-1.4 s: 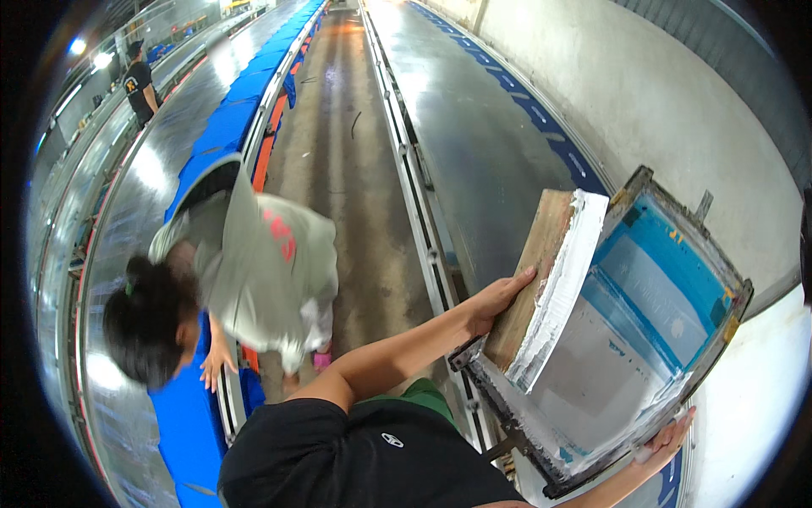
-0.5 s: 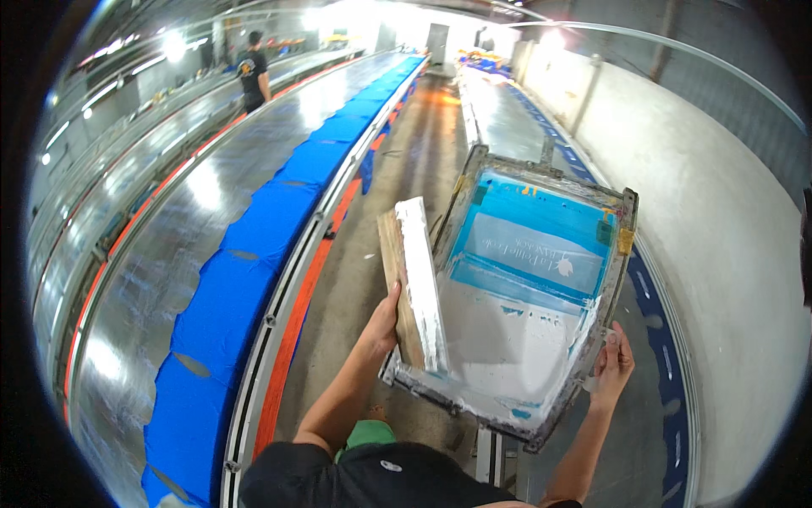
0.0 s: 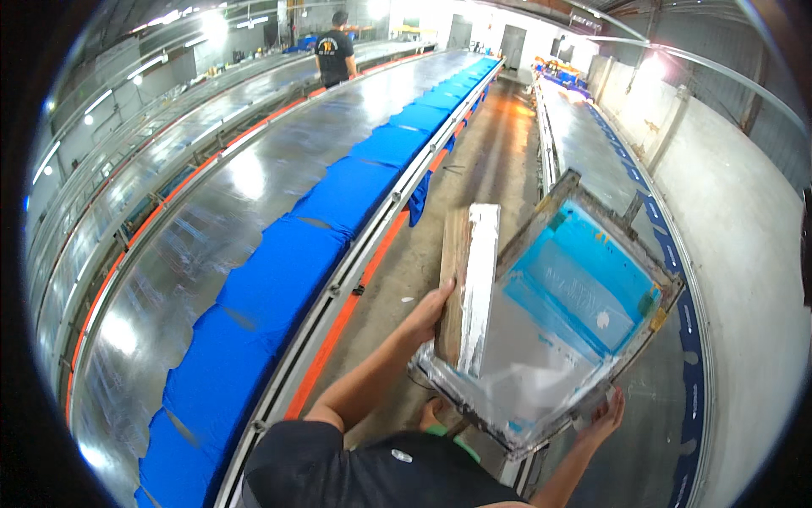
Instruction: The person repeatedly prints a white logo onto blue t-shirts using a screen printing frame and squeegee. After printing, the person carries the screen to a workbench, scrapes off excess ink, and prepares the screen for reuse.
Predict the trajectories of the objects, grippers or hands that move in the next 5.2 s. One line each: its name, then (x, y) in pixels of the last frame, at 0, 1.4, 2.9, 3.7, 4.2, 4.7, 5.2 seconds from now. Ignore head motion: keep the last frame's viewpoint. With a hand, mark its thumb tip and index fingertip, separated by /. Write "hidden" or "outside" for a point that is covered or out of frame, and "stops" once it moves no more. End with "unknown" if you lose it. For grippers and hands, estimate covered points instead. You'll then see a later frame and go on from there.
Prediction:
screen printing frame with blue mesh: (556, 317) (545, 172) (529, 158) (527, 155) (522, 149) (535, 137) (539, 116)
wooden squeegee with white ink: (467, 287) (502, 155) (496, 152) (484, 160) (479, 159) (497, 138) (508, 122)
left hand: (451, 279)/(469, 291) (495, 148)/(502, 162) (490, 146)/(497, 156) (479, 156)/(488, 164) (473, 154)/(481, 159) (492, 132)/(498, 143) (504, 117)/(508, 126)
right hand: (619, 394)/(618, 389) (596, 214)/(592, 212) (576, 179)/(570, 179) (573, 173)/(569, 175) (565, 157)/(564, 158) (566, 147)/(563, 148) (566, 120)/(564, 121)

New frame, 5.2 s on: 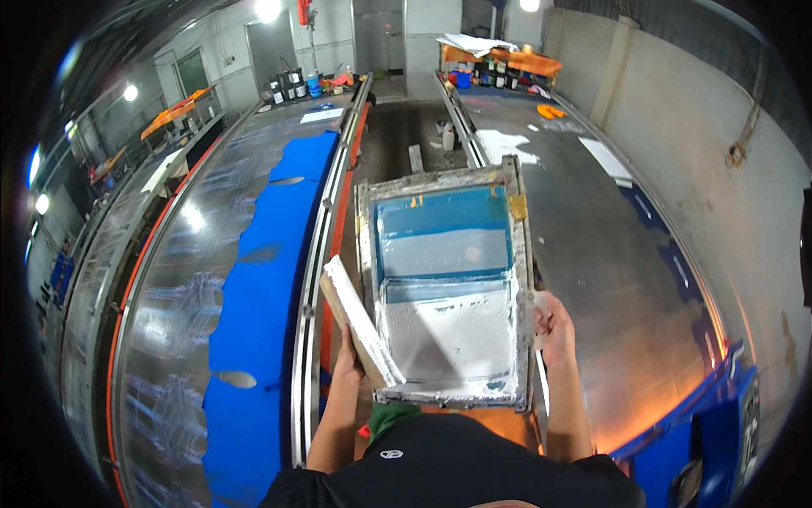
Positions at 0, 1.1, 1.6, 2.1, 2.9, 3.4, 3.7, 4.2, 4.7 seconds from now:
screen printing frame with blue mesh: (448, 287) (421, 145) (417, 111) (419, 93) (414, 88) (398, 85) (372, 84) (353, 94) (349, 100)
wooden squeegee with white ink: (360, 323) (377, 149) (381, 113) (388, 93) (388, 85) (381, 83) (364, 81) stops
left hand: (343, 326)/(367, 325) (370, 145)/(382, 155) (376, 109)/(383, 117) (385, 89)/(390, 98) (385, 83)/(389, 88) (378, 80)/(382, 85) (363, 80)/(365, 83) stops
right hand: (552, 299)/(542, 297) (463, 118)/(458, 121) (445, 90)/(441, 92) (440, 75)/(438, 77) (428, 72)/(427, 74) (413, 69)/(413, 71) (383, 67)/(383, 68) (350, 76)/(351, 78) (339, 86)/(340, 88)

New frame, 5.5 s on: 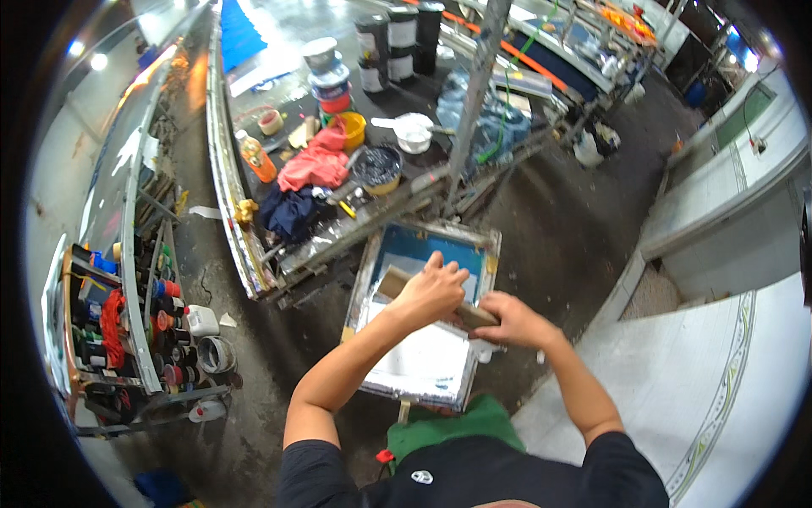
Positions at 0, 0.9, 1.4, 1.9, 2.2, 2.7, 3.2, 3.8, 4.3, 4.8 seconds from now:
wooden squeegee with white ink: (438, 302) (409, 406) (373, 376) (335, 435) (333, 464) (329, 452) (333, 456) (352, 416) (583, 233) (644, 255)
long ink spatula: (409, 126) (402, 121) (492, 154) (332, 242) (209, 238) (212, 261) (212, 259) (208, 283) stops
left hand: (454, 319)/(446, 300) (415, 421)/(393, 438) (375, 393)/(355, 404) (335, 451)/(328, 460) (338, 478)/(339, 489) (332, 465)/(333, 475) (335, 469)/(336, 479) (369, 412)/(348, 415) (447, 195)/(433, 187) (415, 152)/(386, 156)
right hand: (476, 334)/(483, 316) (438, 128)/(438, 128) (532, 182)/(525, 190) (368, 299)/(361, 297) (235, 276)/(235, 262) (247, 280)/(249, 266) (250, 281)/(247, 265) (392, 402)/(365, 382) (613, 242)/(615, 232) (663, 265)/(667, 262)

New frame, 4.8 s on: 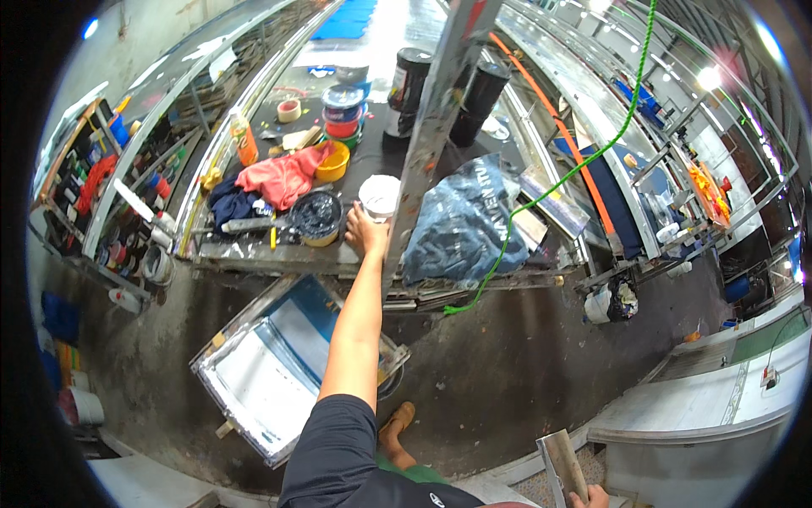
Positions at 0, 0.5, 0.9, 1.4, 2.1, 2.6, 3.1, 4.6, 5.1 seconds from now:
wooden squeegee with white ink: (562, 470) (566, 412) (593, 321) (419, 442) (242, 451) (252, 369) (212, 341) (211, 404) (217, 459)
small white ink tub: (379, 198) (345, 190) (253, 324) (195, 439) (122, 444) hidden (122, 439) (135, 394) (145, 359)
left hand: (388, 217)/(356, 204) (362, 209)/(332, 201) (291, 335)/(234, 312) (241, 455)/(190, 395) (158, 468)/(106, 408) unknown
right hand: (574, 493)/(582, 490) (575, 446)/(585, 442) (554, 389)/(579, 356) (356, 457)/(395, 434) (229, 447)/(223, 430) (270, 397)/(258, 380) (239, 400)/(239, 371) (224, 420)/(212, 400) (245, 487)/(217, 463)

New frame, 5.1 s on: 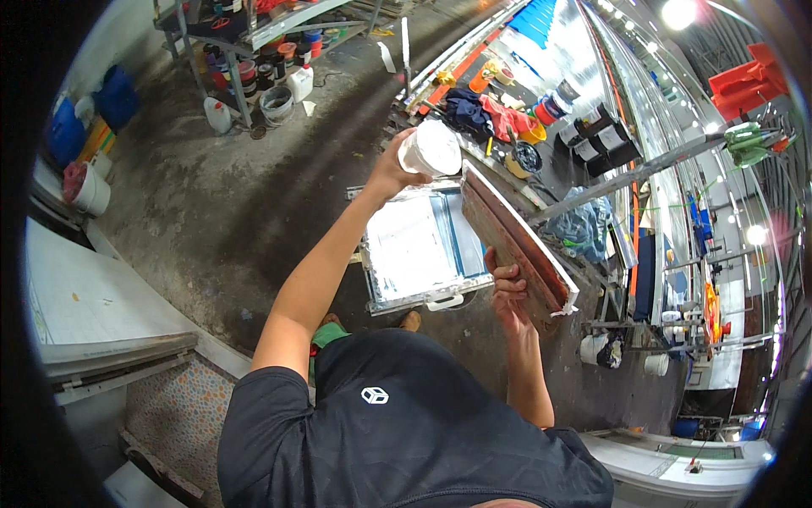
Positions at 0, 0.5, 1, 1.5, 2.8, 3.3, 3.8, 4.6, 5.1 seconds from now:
wooden squeegee with white ink: (516, 241) (499, 266) (550, 302) (502, 326) hidden hidden hidden hidden hidden
small white ink tub: (430, 150) (449, 166) (435, 188) (426, 248) (284, 303) (208, 222) (140, 137) (89, 111) (118, 62)
left hand: (431, 184)/(415, 135) (455, 194)/(436, 146) (425, 215)/(415, 178) (394, 261)/(388, 245) (279, 333)/(271, 303) (197, 253)/(213, 229) (132, 163)/(148, 156) (81, 132)/(91, 126) (107, 76)/(117, 76)
right hand: (530, 267)/(493, 250) (514, 272)/(491, 267) (563, 316)/(553, 311) (509, 331)/(502, 328) (435, 364)/(434, 372) (357, 321)/(359, 338) (287, 211)/(292, 213) (156, 66)/(156, 63) (196, 10)/(208, 6)

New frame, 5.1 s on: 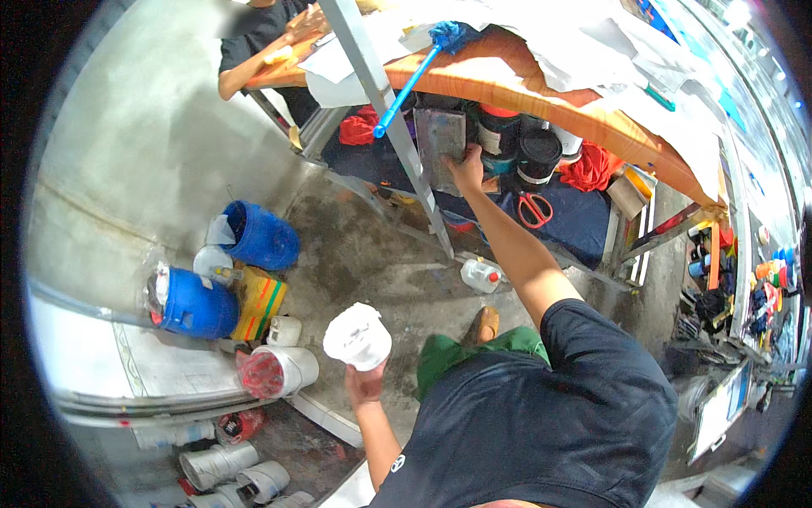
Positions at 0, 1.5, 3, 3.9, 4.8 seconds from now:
small white ink tub: (358, 338) (563, 399) (729, 273) (743, 287) (743, 287)
dark squeegee with pink stains: (440, 150) (577, 506) (737, 414) (795, 334) (803, 215)
left hand: (347, 365)/(353, 336) (548, 386)/(568, 388) (727, 288)/(725, 268) (744, 244)/(741, 229) (789, 219)/(790, 209)
right hand: (447, 158)/(468, 149) (575, 492)/(572, 478) (730, 409)/(731, 397) unknown

